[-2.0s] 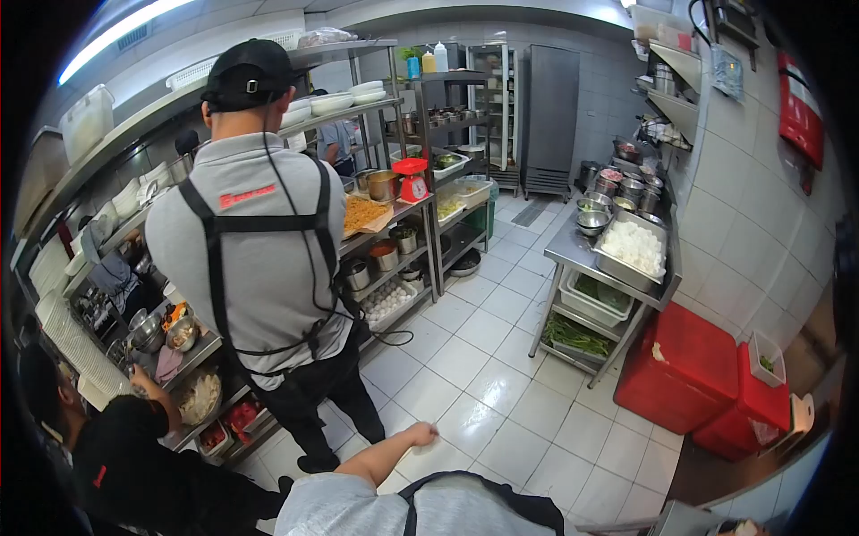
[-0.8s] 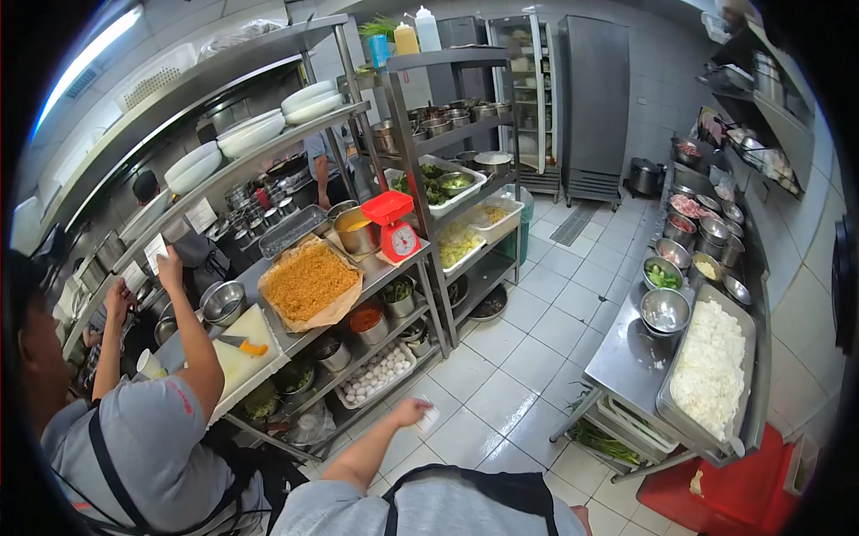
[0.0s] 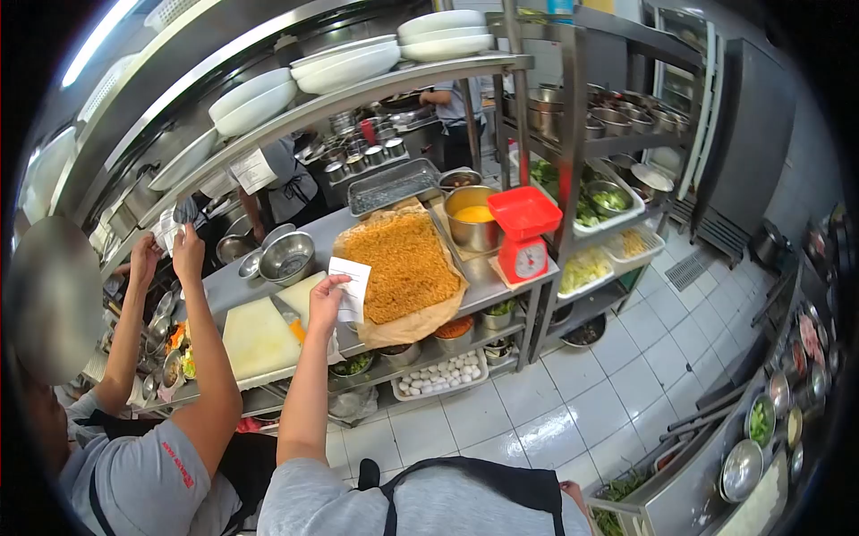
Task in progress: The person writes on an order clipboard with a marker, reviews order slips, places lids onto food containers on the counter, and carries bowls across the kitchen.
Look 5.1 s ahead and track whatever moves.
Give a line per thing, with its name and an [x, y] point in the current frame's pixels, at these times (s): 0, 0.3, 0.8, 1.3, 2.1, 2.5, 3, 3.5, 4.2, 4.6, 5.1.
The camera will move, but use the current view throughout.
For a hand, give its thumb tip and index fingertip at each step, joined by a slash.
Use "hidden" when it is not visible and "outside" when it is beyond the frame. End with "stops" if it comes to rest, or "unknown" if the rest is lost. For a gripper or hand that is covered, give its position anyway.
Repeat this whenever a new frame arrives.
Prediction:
white paper order slip: [349, 289] [303, 257] [258, 243] [208, 263] [159, 246] [161, 247] hidden hidden hidden hidden hidden
left hand: [339, 294]/[346, 281] [303, 261]/[301, 248] [260, 246]/[255, 235] [201, 267]/[191, 265] [155, 247]/[153, 242] [144, 246]/[140, 243] [440, 269]/[444, 267] [504, 418]/[513, 426] outside outside outside
right hand: [563, 483]/[561, 481] [572, 455]/[570, 455] [556, 385]/[555, 382] [606, 335]/[607, 336] [614, 221]/[620, 226] [523, 365]/[529, 371] [521, 452]/[524, 448] outside outside outside outside

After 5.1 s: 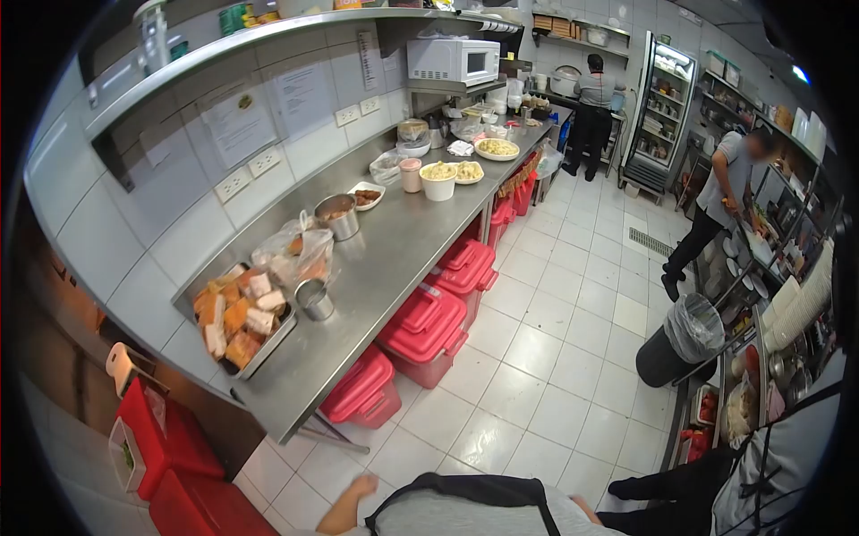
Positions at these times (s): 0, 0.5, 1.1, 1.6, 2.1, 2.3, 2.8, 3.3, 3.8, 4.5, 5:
left hand: [377, 475]/[374, 479] [439, 383]/[439, 383] [484, 305]/[482, 309] [559, 209]/[560, 211] [533, 125]/[532, 121] [500, 122]/[494, 118] [491, 137]/[481, 132] [491, 131]/[479, 125] [519, 106]/[511, 106] [527, 63]/[526, 63] [526, 64]/[525, 65]
right hand: [564, 499]/[563, 498] [585, 420]/[585, 422] [605, 297]/[604, 298] [617, 275]/[616, 277] [611, 206]/[609, 208] [600, 183]/[598, 184] [610, 195]/[611, 198] [539, 124]/[536, 123] [546, 116]/[540, 117] [528, 110]/[529, 112] [527, 116]/[526, 117]

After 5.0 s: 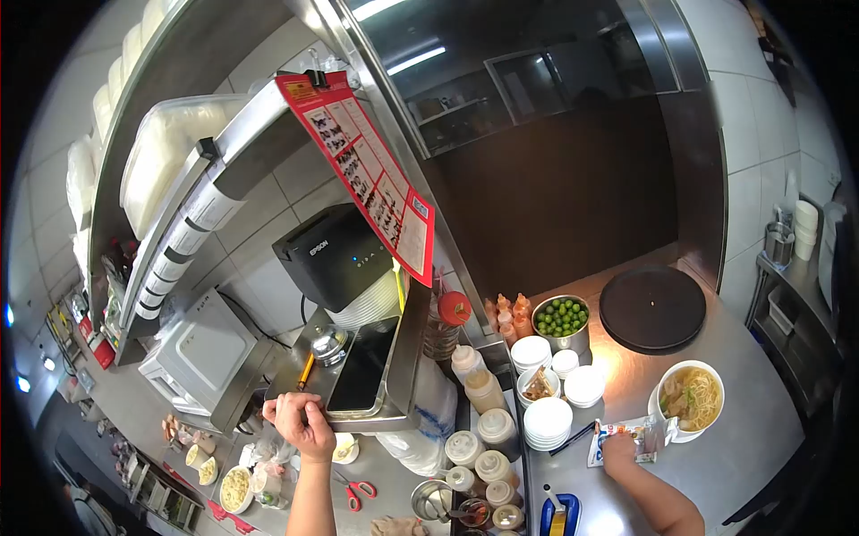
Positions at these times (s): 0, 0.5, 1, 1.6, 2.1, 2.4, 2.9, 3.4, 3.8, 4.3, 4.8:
white marker with black end: [552, 497] [552, 497] [552, 497] [552, 497] [552, 497] [552, 497] [564, 458] [554, 453] [575, 297] [449, 218] [431, 233]
red-bordered order clipboard: [366, 174] [366, 174] [366, 174] [366, 174] [366, 174] [366, 174] [366, 174] [366, 174] [366, 174] [357, 174] [348, 182]
left hand: [312, 401]/[317, 404] [313, 402]/[316, 405] [285, 416]/[289, 415] [295, 427]/[293, 418] [339, 367]/[346, 354] [337, 359]/[345, 349] [348, 413]/[360, 405] [507, 491]/[502, 481] [386, 320]/[392, 324] [419, 275]/[404, 247] [407, 278]/[394, 248]
right hand: [611, 447]/[615, 446] [606, 444]/[611, 445] [453, 440]/[441, 440] [320, 431]/[312, 406] [537, 402]/[549, 412] [567, 463]/[563, 459] [557, 468]/[556, 466] [514, 467]/[506, 467] [574, 294]/[567, 288] [461, 199]/[436, 209] [412, 220]/[424, 239]

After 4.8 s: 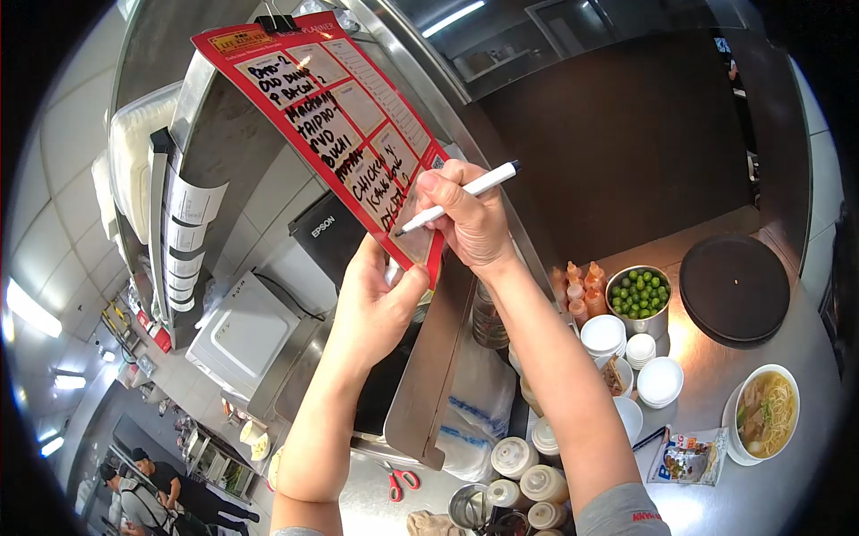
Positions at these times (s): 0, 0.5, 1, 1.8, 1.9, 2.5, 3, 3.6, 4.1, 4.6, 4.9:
white marker with black end: [459, 196] [463, 195] [464, 179] [463, 176] [469, 172] [469, 165] [476, 167] [559, 205] [233, 454] [185, 503] outside
left hand: [425, 264]/[409, 220] [423, 265]/[414, 227] [423, 267]/[413, 225] [423, 268]/[414, 226] [423, 268]/[414, 226] [424, 270]/[414, 227] [425, 270]/[415, 227] [376, 243]/[390, 220] [127, 411]/[245, 333] [115, 459]/[168, 403] [133, 473]/[108, 351]
right hand: [424, 180]/[447, 206] [425, 181]/[445, 205] [440, 159]/[449, 184] [439, 156]/[448, 179] [440, 154]/[449, 178] [443, 146]/[453, 171] [451, 144]/[459, 171] [569, 180]/[532, 177] [172, 447]/[234, 414] [152, 487]/[166, 467] [206, 531]/[192, 499]

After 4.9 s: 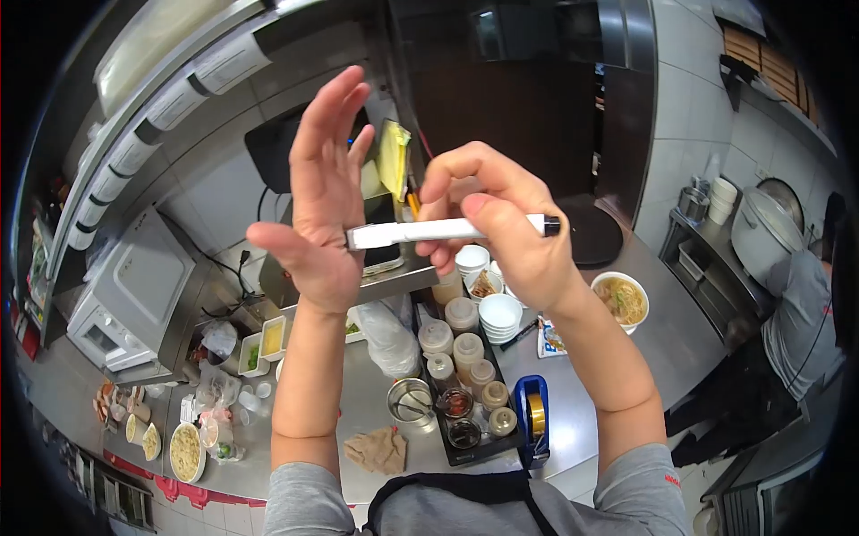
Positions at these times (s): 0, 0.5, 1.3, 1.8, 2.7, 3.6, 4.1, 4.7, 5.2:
white marker with black end: [454, 230] [538, 351] hidden hidden hidden hidden hidden hidden hidden
large white bowl of noodles: [187, 453] [187, 453] [187, 453] [187, 453] [195, 468] [281, 453] [279, 434] stops
left hand: [234, 259]/[326, 79] [318, 330]/[376, 214] [327, 465]/[339, 456] [201, 473]/[196, 469] [200, 485]/[207, 482] [256, 482]/[270, 480] [161, 402]/[174, 419] [106, 174]/[139, 142] [127, 154]/[137, 142]
right hand: [473, 200]/[434, 196] [529, 347]/[533, 342] [503, 397]/[502, 384] [339, 457]/[344, 436] stops

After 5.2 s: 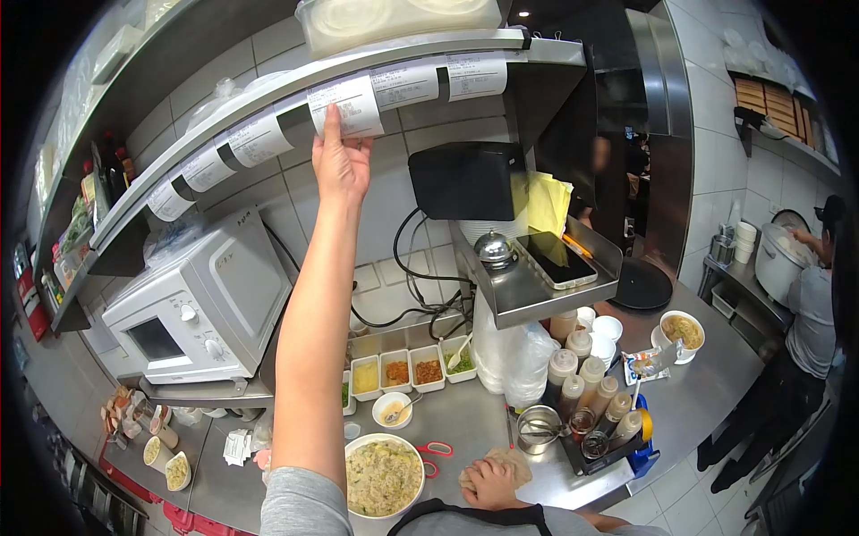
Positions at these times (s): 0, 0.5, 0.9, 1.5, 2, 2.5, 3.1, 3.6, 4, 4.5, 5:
white paper order slip: [345, 109] [343, 111] [382, 184] [500, 448] [486, 473] [502, 449] [344, 127] [345, 115] stops
white paper order slip: [259, 139] [259, 139] [259, 139] [259, 139] [259, 139] [259, 139] [259, 139] [259, 139] [288, 195] [511, 423] [526, 427]
left hand: [334, 108]/[331, 106] [337, 116]/[342, 100] [382, 217]/[385, 199] [454, 446]/[461, 446] [486, 436]/[464, 459] [476, 467]/[495, 456] [361, 152]/[344, 129] [317, 149]/[296, 152] [285, 205]/[283, 187] [486, 432]/[488, 414] [436, 394]/[444, 397]
right hand: [466, 491]/[469, 471] [466, 490]/[470, 470] [466, 489]/[469, 467] [522, 443]/[519, 447] [503, 472]/[495, 476] [515, 441]/[502, 418] [509, 462]/[502, 445] [519, 466]/[510, 455] [516, 465]/[504, 457] [537, 430]/[533, 435] [566, 420]/[571, 435]

